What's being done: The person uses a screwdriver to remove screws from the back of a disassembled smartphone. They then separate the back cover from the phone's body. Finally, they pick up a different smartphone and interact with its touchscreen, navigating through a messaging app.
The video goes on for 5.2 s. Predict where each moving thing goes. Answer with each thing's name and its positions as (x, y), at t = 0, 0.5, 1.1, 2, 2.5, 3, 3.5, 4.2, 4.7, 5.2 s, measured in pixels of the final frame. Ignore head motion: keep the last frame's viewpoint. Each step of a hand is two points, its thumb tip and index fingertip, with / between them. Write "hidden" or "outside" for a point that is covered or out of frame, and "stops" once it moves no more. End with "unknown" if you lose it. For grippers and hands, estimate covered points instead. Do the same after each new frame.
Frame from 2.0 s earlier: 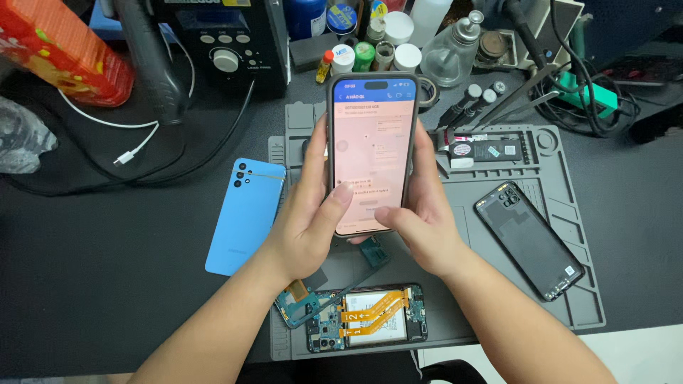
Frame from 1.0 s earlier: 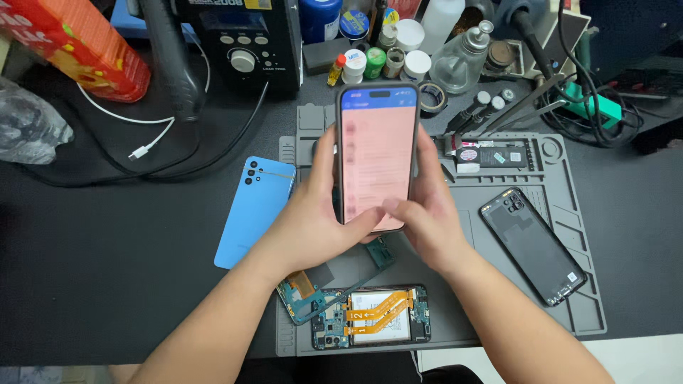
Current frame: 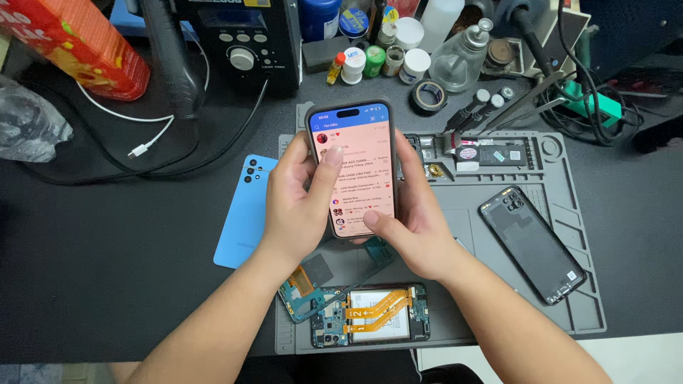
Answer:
smartphone with lit screen in dark case: (354, 171) (352, 170) (363, 165) (371, 151) (383, 158) (382, 157) (399, 195) outside outside outside
left hand: (337, 151)/(344, 145) (335, 150)/(342, 148) (322, 147)/(346, 158) (329, 151)/(355, 138) (349, 164)/(368, 145) (347, 162)/(368, 142) (355, 194)/(379, 170) outside outside outside
right hand: (366, 215)/(391, 131) (365, 216)/(391, 132) (402, 189)/(398, 128) (384, 226)/(410, 117) (372, 200)/(408, 118) (403, 181)/(404, 117) (427, 238)/(447, 127) unknown

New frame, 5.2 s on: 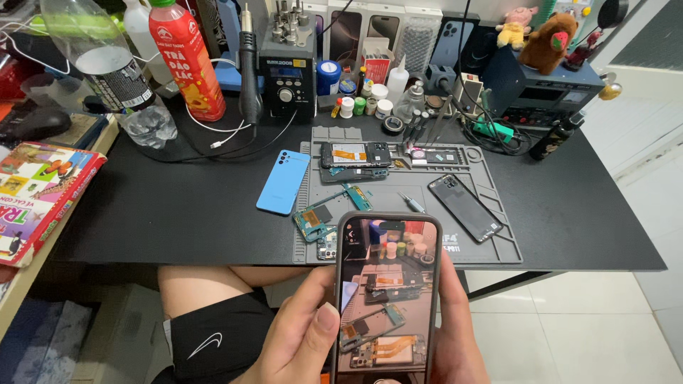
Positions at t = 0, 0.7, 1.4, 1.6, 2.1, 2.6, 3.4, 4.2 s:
smartphone with lit screen in dark case: (386, 306) (371, 284) (365, 116) (358, 118) (360, 128) (352, 134) (367, 124) (368, 128)
left hand: (331, 299)/(366, 264) (326, 278)/(345, 254) (345, 120)/(353, 115) (345, 123)/(349, 115) (349, 134)/(350, 131) (335, 125)/(347, 129) (351, 140)/(343, 115) (358, 153)/(341, 117)
right hand: (391, 341)/(431, 250) (384, 335)/(411, 228) (370, 139)/(395, 100) (364, 131)/(384, 102) (366, 144)/(387, 115) (359, 152)/(381, 120) (375, 141)/(395, 115) (364, 149)/(393, 114)

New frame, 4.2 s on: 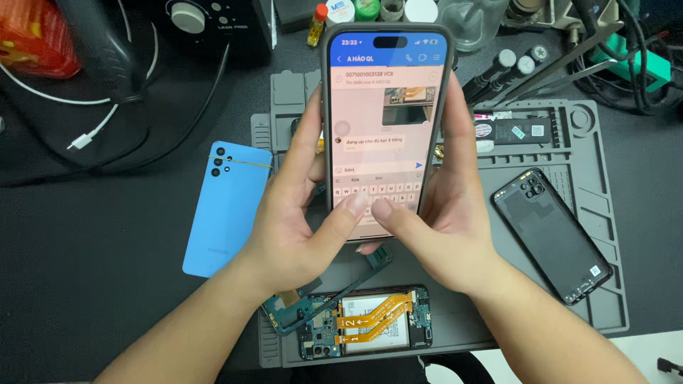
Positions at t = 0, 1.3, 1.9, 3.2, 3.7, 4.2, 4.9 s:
left hand: (362, 198)/(318, 95) (353, 204)/(319, 94) (347, 204)/(319, 94) (364, 202)/(317, 93) (352, 207)/(317, 90) (356, 206)/(317, 92) (362, 206)/(306, 95)
right hand: (377, 202)/(451, 81) (406, 199)/(451, 81) (384, 213)/(450, 77) (386, 191)/(443, 82) (386, 213)/(447, 85) (387, 220)/(452, 83) (393, 194)/(442, 85)

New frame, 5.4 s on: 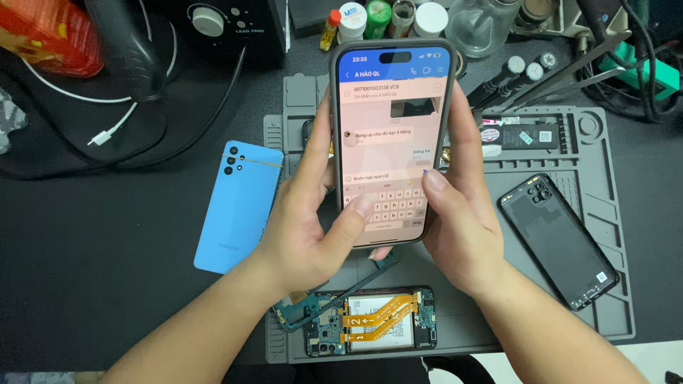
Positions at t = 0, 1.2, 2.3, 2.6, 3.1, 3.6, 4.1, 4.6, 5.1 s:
smartphone with lit screen in dark case: (390, 144) (383, 145) (372, 151) (371, 152) (371, 153) (164, 234) (97, 261) (93, 262) (83, 259)
gray precision screwdriver: hidden hidden hidden hidden hidden (500, 281) (470, 258) (467, 250) (484, 238)
left hand: (365, 199)/(325, 99) (343, 184)/(323, 104) (338, 173)/(325, 108) (344, 175)/(324, 107) (321, 159)/(321, 104) (114, 225)/(131, 192) (62, 246)/(88, 230) (82, 263)/(81, 233) (48, 269)/(51, 233)
right hand: (426, 176)/(451, 87) (433, 184)/(440, 86) (416, 193)/(431, 94) (418, 193)/(429, 91) (423, 186)/(428, 91) outside (456, 254)/(470, 241) (457, 245)/(470, 238) (478, 242)/(485, 233)

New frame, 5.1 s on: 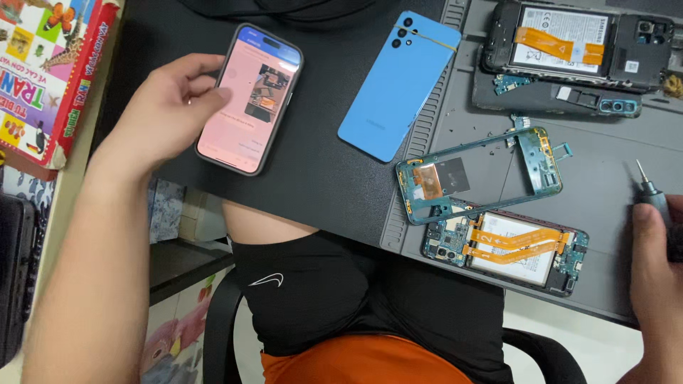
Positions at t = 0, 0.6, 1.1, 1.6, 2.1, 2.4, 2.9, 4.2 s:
smartphone with lit screen in dark case: (250, 99) (286, 97) outside outside outside outside outside outside
gray precision screwdriver: (657, 209) (679, 206) outside stops
left hand: (228, 95)/(232, 67) (257, 70)/(264, 64) outside outside outside (637, 44)/outside (626, 63)/outside (645, 31)/outside
right hand: (648, 210)/(660, 205) (661, 216)/(672, 204) outside outside (658, 78)/outside (659, 92)/outside (655, 92)/outside outside

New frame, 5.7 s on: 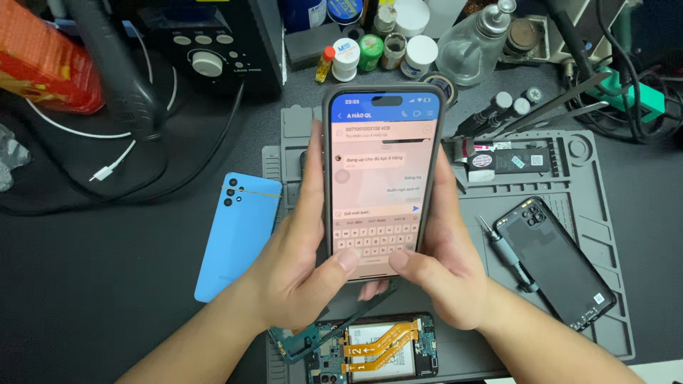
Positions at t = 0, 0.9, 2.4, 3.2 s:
right hand: (392, 252)/(428, 141) (385, 261)/(434, 144) (378, 263)/(440, 153) (398, 260)/(432, 150)

